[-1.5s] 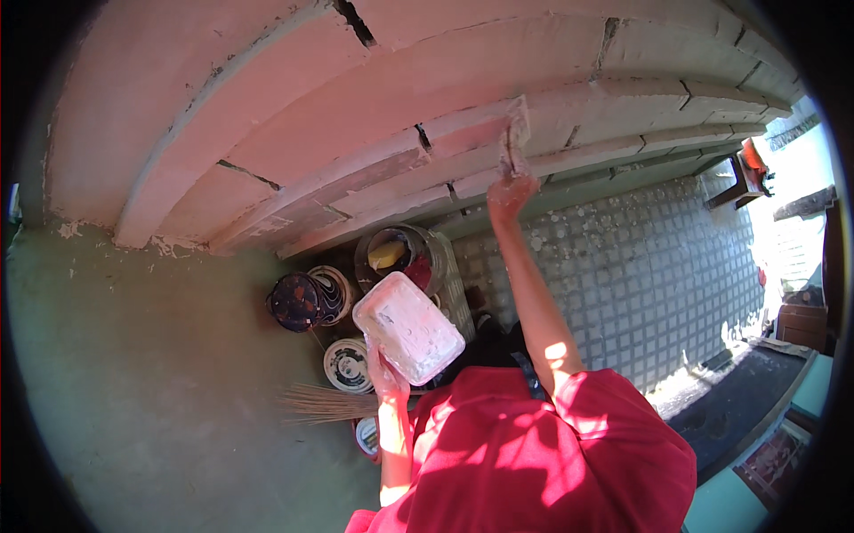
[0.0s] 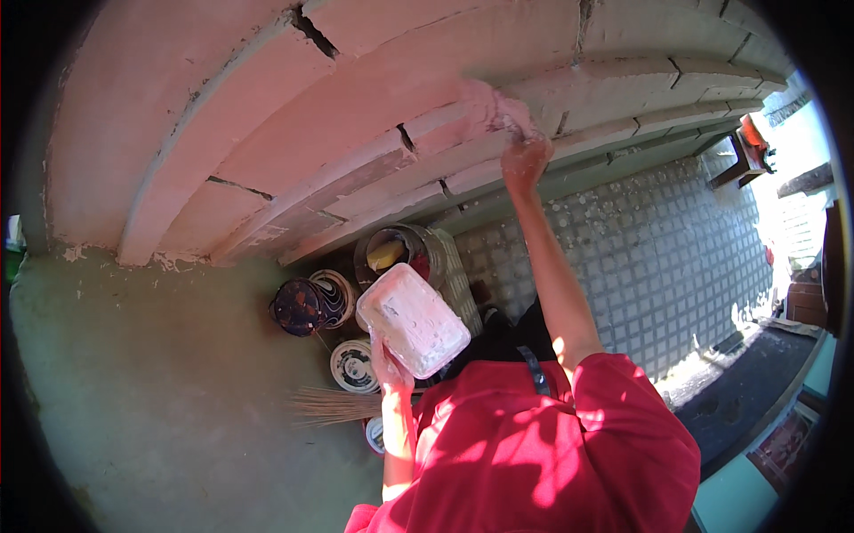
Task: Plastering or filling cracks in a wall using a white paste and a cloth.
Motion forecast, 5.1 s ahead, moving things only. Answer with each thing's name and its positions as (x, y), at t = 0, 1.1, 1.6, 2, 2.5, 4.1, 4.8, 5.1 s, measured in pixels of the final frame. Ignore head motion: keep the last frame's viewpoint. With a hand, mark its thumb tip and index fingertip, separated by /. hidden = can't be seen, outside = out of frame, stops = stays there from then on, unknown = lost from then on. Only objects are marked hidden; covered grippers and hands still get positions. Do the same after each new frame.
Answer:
paste-covered scraper with cloth: (496, 113) (540, 121) (532, 125) (503, 134) (514, 134) (508, 156) (446, 119) (481, 136)
right hand: (512, 129)/(513, 121) (548, 134)/(544, 122) (529, 136)/(525, 129) (516, 142)/(507, 133) (519, 143)/(519, 134) (512, 172)/(512, 164) (458, 126)/(460, 123) (490, 147)/(493, 141)

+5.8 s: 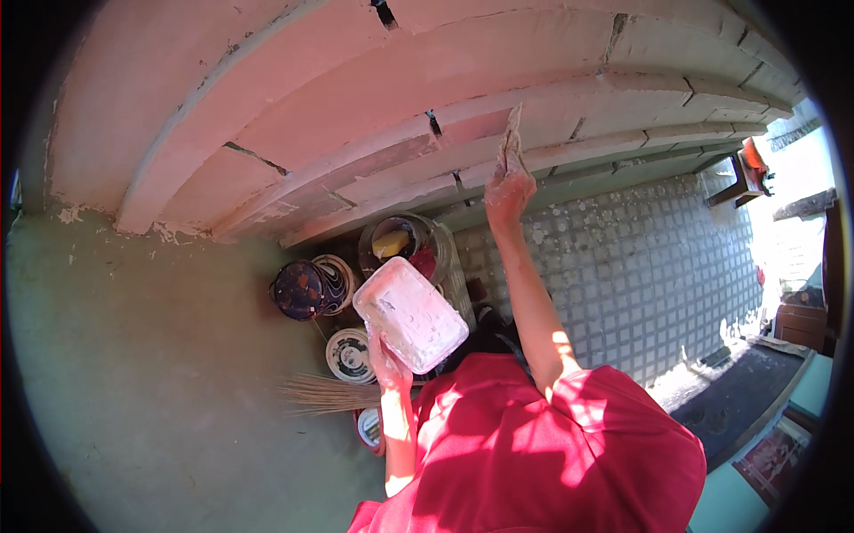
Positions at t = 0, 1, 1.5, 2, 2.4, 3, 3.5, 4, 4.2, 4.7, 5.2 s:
rectangular plastic tub of paste: (410, 314) (424, 307) (424, 309) (420, 313) (423, 310) (425, 309) (428, 305) (417, 313) stops
paste-covered scraper with cloth: (512, 144) (566, 129) (545, 131) (557, 130) (563, 132) (565, 136) (514, 102) (542, 143) (538, 143) (482, 139) (527, 129)
left hand: (369, 330)/(377, 311) (383, 323)/(391, 302) (382, 326)/(390, 304) (381, 330)/(387, 309) (382, 326)/(390, 304) (383, 323)/(393, 302) (386, 321)/(396, 299) (377, 328)/(386, 306) (370, 332)/(378, 311) unknown
right hand: (502, 155)/(508, 141) (571, 142)/(571, 135) (543, 144)/(543, 138) (556, 142)/(557, 136) (563, 148)/(563, 143) (570, 149)/(573, 141) (520, 131)/(525, 128) (545, 160)/(544, 146) (538, 159)/(540, 150) (468, 152)/(473, 153) (532, 148)/(539, 151)

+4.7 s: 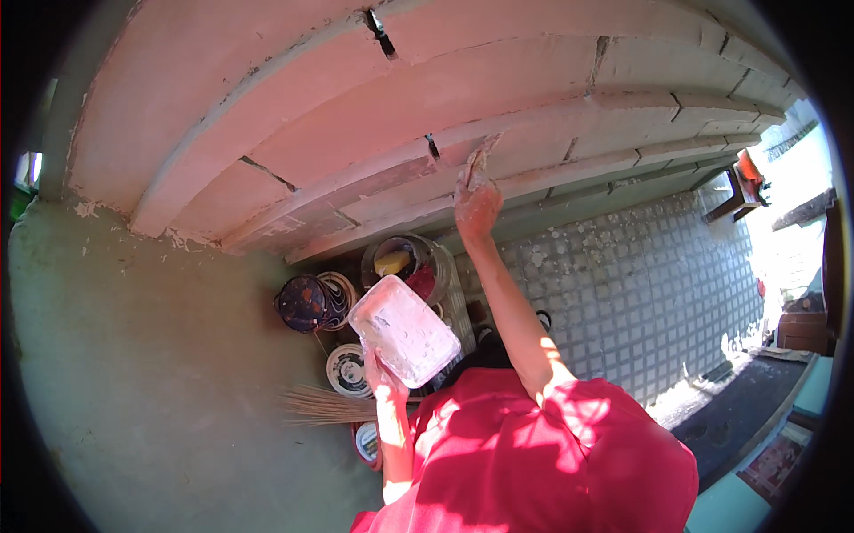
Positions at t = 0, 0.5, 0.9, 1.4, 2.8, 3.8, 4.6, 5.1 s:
rectangular plastic tub of paste: (412, 329) (414, 328) (416, 328) (422, 325) (437, 294) (411, 268) (379, 301) (392, 303)
paste-covered scraper with cloth: (476, 163) (520, 152) (502, 155) (511, 153) (470, 274) (454, 244) (576, 101) (538, 105)
right hand: (463, 174)/(468, 176) (525, 170)/(531, 173) (518, 171)/(522, 170) (523, 168)/(523, 161) (475, 275)/(465, 255) (462, 259)/(458, 242) (581, 114)/(587, 104) (542, 119)/(544, 111)

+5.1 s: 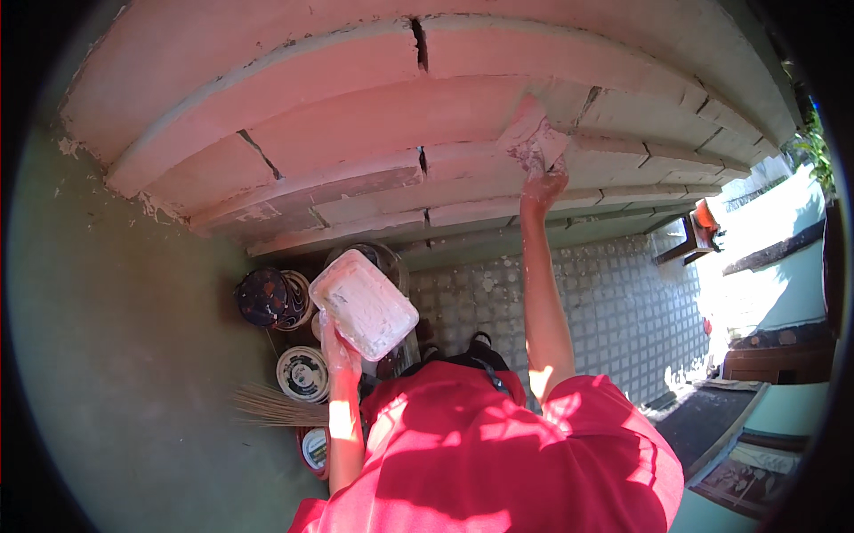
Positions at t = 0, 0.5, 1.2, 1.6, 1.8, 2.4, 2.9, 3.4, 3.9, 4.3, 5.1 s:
rectangular plastic tub of paste: (363, 304) (366, 299) (357, 301) (362, 291) (364, 291) (365, 294) (363, 303) (362, 300) (370, 296) (376, 290) (359, 303)
paste-covered scraper with cloth: (532, 137) (591, 127) (495, 74) (465, 96) (544, 104) (526, 91) (474, 76) (481, 84) (498, 79) (420, 63) (373, 72)
left hand: (322, 314)/(333, 300) (324, 309)/(333, 294) (317, 312)/(326, 298) (320, 301)/(330, 288) (323, 299)/(335, 287) (323, 303)/(333, 288) (320, 317)/(330, 302) (320, 312)/(331, 297) (328, 303)/(340, 289) (334, 297)/(347, 284) (318, 317)/(328, 301)
right hand: (534, 151)/(537, 144) (594, 140)/(596, 130) (485, 104)/(486, 85) (475, 126)/(478, 103) (534, 127)/(539, 110) (505, 119)/(510, 96) (471, 105)/(475, 81) (478, 106)/(483, 96) (495, 106)/(500, 87) (430, 102)/(435, 73) (354, 106)/(359, 74)

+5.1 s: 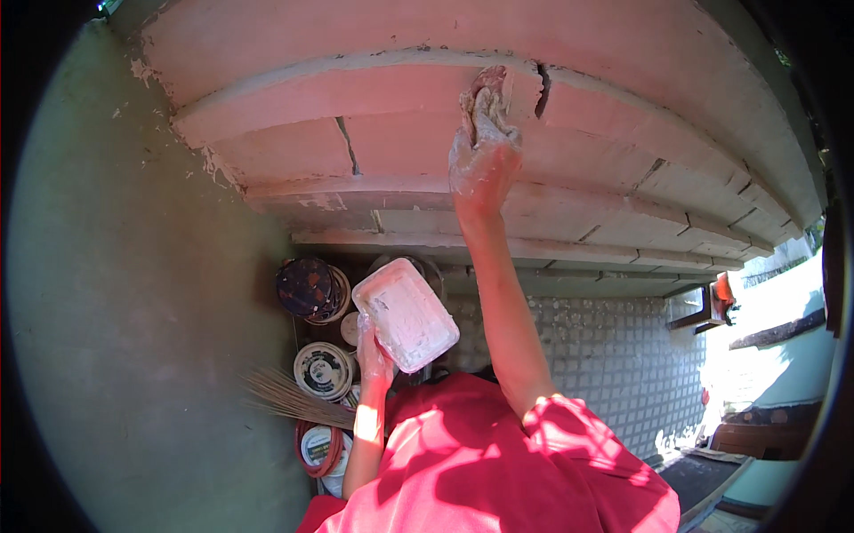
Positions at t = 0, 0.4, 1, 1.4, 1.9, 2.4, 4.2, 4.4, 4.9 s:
rectangular plastic tub of paste: (406, 314) (390, 316) (383, 318) (379, 318) (383, 317) (365, 325) hidden hidden (356, 325)
paste-covered scraper with cloth: (488, 104) (479, 109) (489, 112) (370, 107) (551, 120) (363, 103) (295, 112) (256, 120) (457, 106)
left hand: (364, 320)/(374, 307) (351, 322)/(361, 309) (342, 327)/(355, 314) (340, 325)/(351, 312) (343, 323)/(354, 309) (326, 336)/(336, 322) unknown
right hand: (464, 130)/(475, 101) (468, 139)/(479, 106) (468, 137)/(479, 103) (367, 127)/(379, 101) (538, 140)/(542, 140) (349, 129)/(366, 104) (278, 135)/(288, 100) (258, 142)/(261, 117) (465, 127)/(471, 129)

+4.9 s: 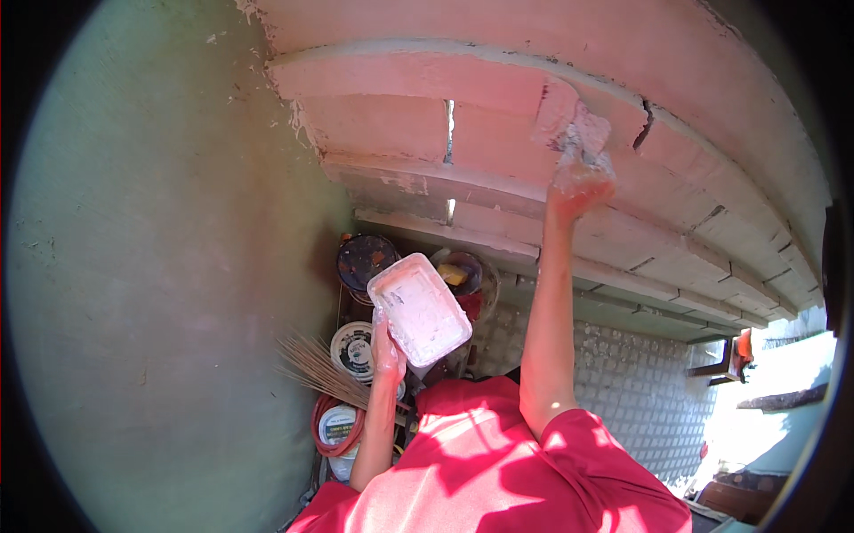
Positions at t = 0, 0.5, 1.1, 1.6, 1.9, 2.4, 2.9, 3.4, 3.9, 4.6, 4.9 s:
rectangular plastic tub of paste: (419, 309) (412, 315) (409, 319) (405, 315) (403, 318) (412, 311) (414, 308) (416, 305) (391, 321) (414, 307) (419, 301)
paste-covered scraper with cloth: (568, 120) (548, 114) (616, 146) (460, 92) (541, 112) (578, 134) (454, 108) (513, 102) (490, 108) (637, 148) (478, 101)
left hand: (378, 312)/(392, 301) (372, 320)/(386, 309) (369, 325)/(382, 313) (366, 321)/(379, 309) (364, 324)/(375, 312) (374, 314)/(386, 303) unknown
right hand: (573, 141)/(576, 145) (529, 120)/(552, 107) (592, 148)/(604, 143) (461, 120)/(468, 91) (520, 119)/(532, 97) (553, 138)/(566, 123) (445, 139)/(463, 111) (490, 127)/(511, 98) (452, 133)/(477, 98) (611, 154)/(624, 143) (461, 128)/(476, 91)

